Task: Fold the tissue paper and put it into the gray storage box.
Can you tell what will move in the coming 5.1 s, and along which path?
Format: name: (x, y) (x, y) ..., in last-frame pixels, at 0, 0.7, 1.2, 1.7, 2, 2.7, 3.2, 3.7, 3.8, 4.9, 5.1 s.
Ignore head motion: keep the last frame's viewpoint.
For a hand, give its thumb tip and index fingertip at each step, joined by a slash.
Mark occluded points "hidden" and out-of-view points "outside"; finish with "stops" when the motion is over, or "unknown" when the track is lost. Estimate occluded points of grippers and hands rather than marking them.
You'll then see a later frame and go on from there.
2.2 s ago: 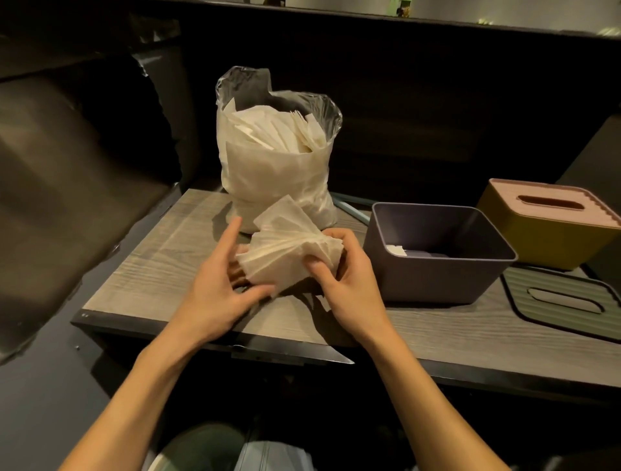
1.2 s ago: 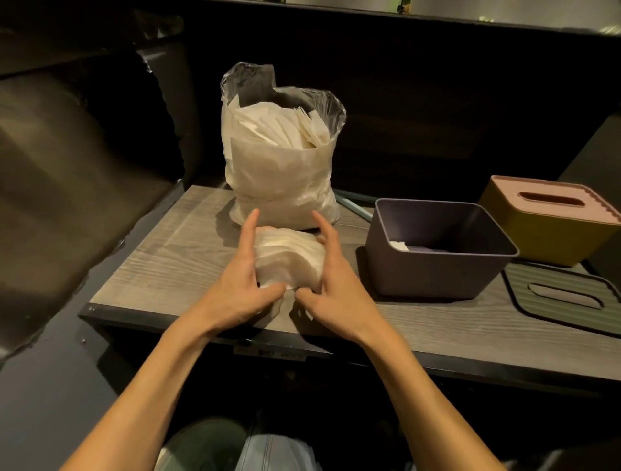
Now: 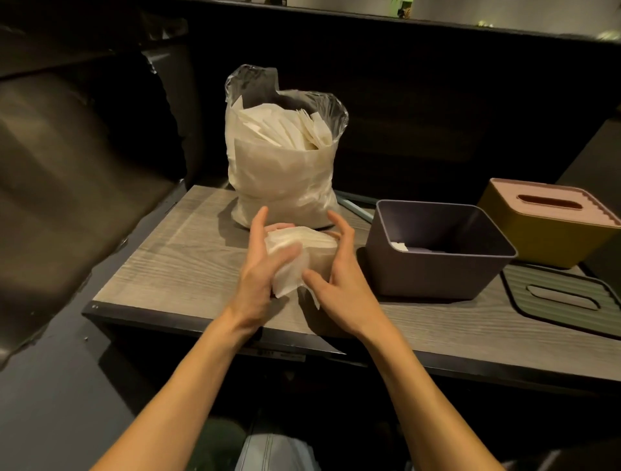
stack of white tissues: (299, 256) (294, 250) (287, 254) (284, 259) (299, 222) (423, 212) (406, 241) (415, 246) (415, 245) (409, 242) (409, 242)
left hand: (304, 248)/(273, 208) (291, 269)/(263, 204) (280, 262)/(264, 227) (265, 263)/(262, 237) (275, 223)/(277, 199) (417, 188)/(420, 133) (413, 221)/(433, 186) (420, 210)/(422, 208) (420, 210)/(424, 209) (326, 222)/(329, 219) (317, 231)/(321, 222)
right hand: (308, 273)/(326, 210) (312, 267)/(325, 204) (298, 260)/(321, 221) (310, 260)/(308, 248) (327, 224)/(326, 201) (438, 228)/(434, 215) (425, 261)/(406, 262) (426, 247)/(408, 235) (426, 249)/(405, 239) (331, 117)/(330, 125) (311, 89)/(320, 96)

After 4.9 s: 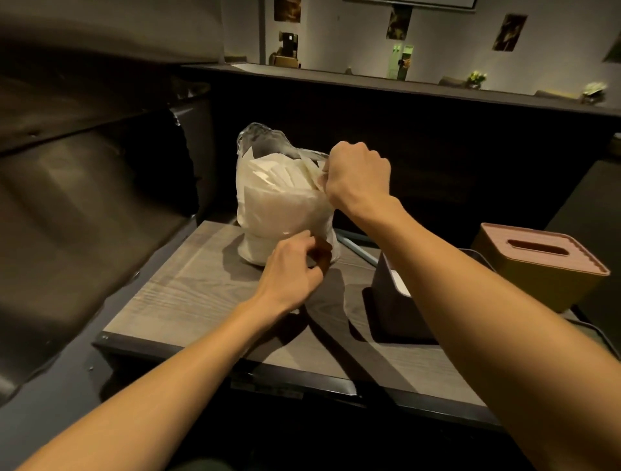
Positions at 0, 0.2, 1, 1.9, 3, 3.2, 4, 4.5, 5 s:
stack of white tissues: hidden (303, 147) (285, 255) (286, 283) (300, 284) (319, 270) (287, 276) (279, 283) (273, 278)
left hand: (326, 262)/(329, 258) (318, 270)/(321, 261) (262, 242)/(303, 248) (275, 259)/(298, 262) (299, 319)/(309, 277) (294, 299)/(304, 259) (283, 267)/(296, 263) (278, 263)/(285, 257) (272, 255)/(292, 257)
right hand: (332, 168)/(332, 175) (315, 146)/(322, 151) (311, 264)/(305, 263) (298, 285)/(307, 283) (309, 253)/(316, 218) (343, 243)/(364, 212) (306, 274)/(300, 271) (299, 272)/(304, 259) (297, 279)/(285, 296)

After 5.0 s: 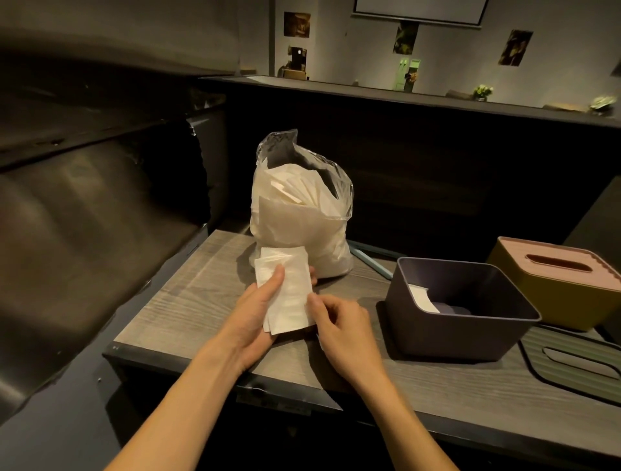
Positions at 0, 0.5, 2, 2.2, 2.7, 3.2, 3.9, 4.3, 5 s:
stack of white tissues: (286, 290) (289, 291) (296, 295) (293, 291) (292, 293) (302, 300) (291, 290) (301, 298) (299, 295)
left hand: (285, 267)/(305, 269) (288, 268)/(300, 268) (271, 259)/(304, 266) (290, 281)/(293, 271) (284, 280)/(289, 273) (301, 286)/(307, 278) (272, 273)/(284, 265) (298, 289)/(303, 273) (302, 290)/(299, 271)
right hand: (310, 292)/(298, 308) (307, 190)/(315, 185) (322, 284)/(320, 268) (319, 296)/(327, 266) (369, 287)/(371, 264) (338, 288)/(356, 256) (332, 295)/(340, 265) (337, 288)/(344, 272) (329, 289)/(348, 262)

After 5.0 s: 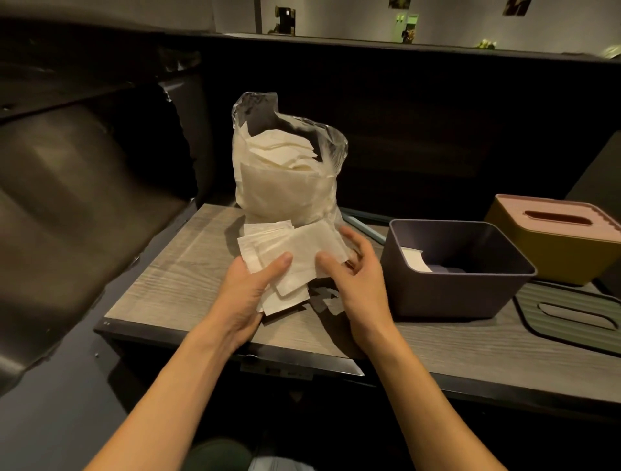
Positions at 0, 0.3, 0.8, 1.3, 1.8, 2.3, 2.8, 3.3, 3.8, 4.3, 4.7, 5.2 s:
stack of white tissues: (289, 262) (291, 267) (280, 257) (305, 262) (311, 262) (308, 263) (306, 266) (330, 255) (441, 230) (423, 244) (420, 257) (423, 254)
left hand: (291, 256)/(289, 238) (266, 239)/(289, 240) (270, 239)/(293, 237) (294, 276)/(263, 224) (293, 287)/(278, 223) (284, 271)/(265, 217) (291, 272)/(262, 230) (310, 261)/(302, 225) (403, 216)/(410, 192) (426, 216)/(435, 195) (408, 251)/(418, 234) (414, 247)/(412, 248)
right hand: (320, 254)/(339, 227) (327, 247)/(355, 209) (289, 270)/(305, 240) (322, 274)/(325, 243) (312, 287)/(333, 221) (334, 269)/(344, 226) (334, 267)/(325, 250) (364, 253)/(359, 237) (469, 237)/(475, 206) (445, 253)/(434, 244) (425, 249)/(421, 255) (414, 256)/(422, 270)

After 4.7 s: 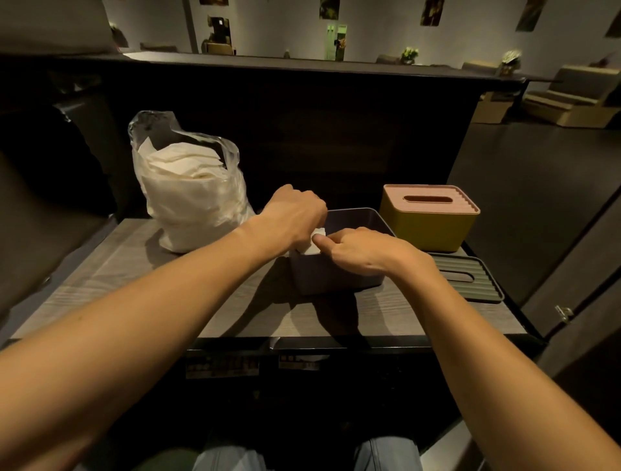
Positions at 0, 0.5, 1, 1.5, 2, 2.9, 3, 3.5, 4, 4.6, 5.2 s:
stack of white tissues: hidden hidden hidden hidden hidden (176, 163) (179, 157) (191, 136) (210, 256) (209, 264) (209, 267)
left hand: (307, 239)/(315, 223) (313, 235)/(312, 236) (275, 196)/(287, 193) (197, 183)/(167, 141) (196, 185)/(157, 141) (200, 190)/(170, 155) (194, 182)/(160, 143) (156, 150)/(143, 123) (206, 251)/(221, 246) (194, 254)/(208, 250) (221, 280)/(219, 258)
right hand: (311, 234)/(319, 241) (301, 241)/(314, 252) (277, 197)/(278, 206) (187, 174)/(177, 143) (194, 171)/(181, 143) (186, 161)/(183, 165) (192, 154)/(188, 161) (199, 118)/(196, 136) (214, 233)/(206, 236) (238, 246)/(234, 241) (237, 239)/(237, 231)

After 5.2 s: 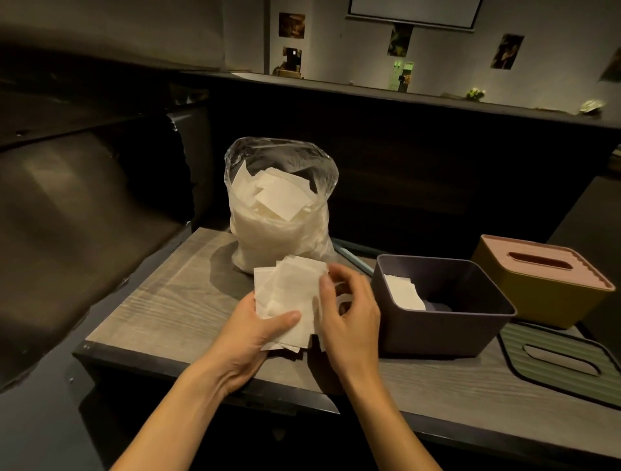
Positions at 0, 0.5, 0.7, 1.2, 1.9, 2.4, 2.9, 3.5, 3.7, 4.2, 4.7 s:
left hand: (302, 319)/(299, 291) (302, 331)/(295, 296) (287, 299)/(291, 282) (303, 323)/(303, 296) (302, 318)/(298, 294) (290, 299)/(297, 287) (285, 289)/(294, 280) (298, 305)/(297, 286) (299, 314)/(297, 289) (288, 296)/(297, 285) (292, 300)/(299, 288)
right hand: (327, 276)/(326, 267) (355, 277)/(354, 260) (377, 282)/(370, 269) (312, 272)/(310, 262) (310, 233)/(308, 225) (325, 226)/(318, 217) (320, 284)/(329, 261) (314, 270)/(313, 267) (320, 251)/(319, 248) (373, 219)/(373, 216) (313, 268)/(305, 268)

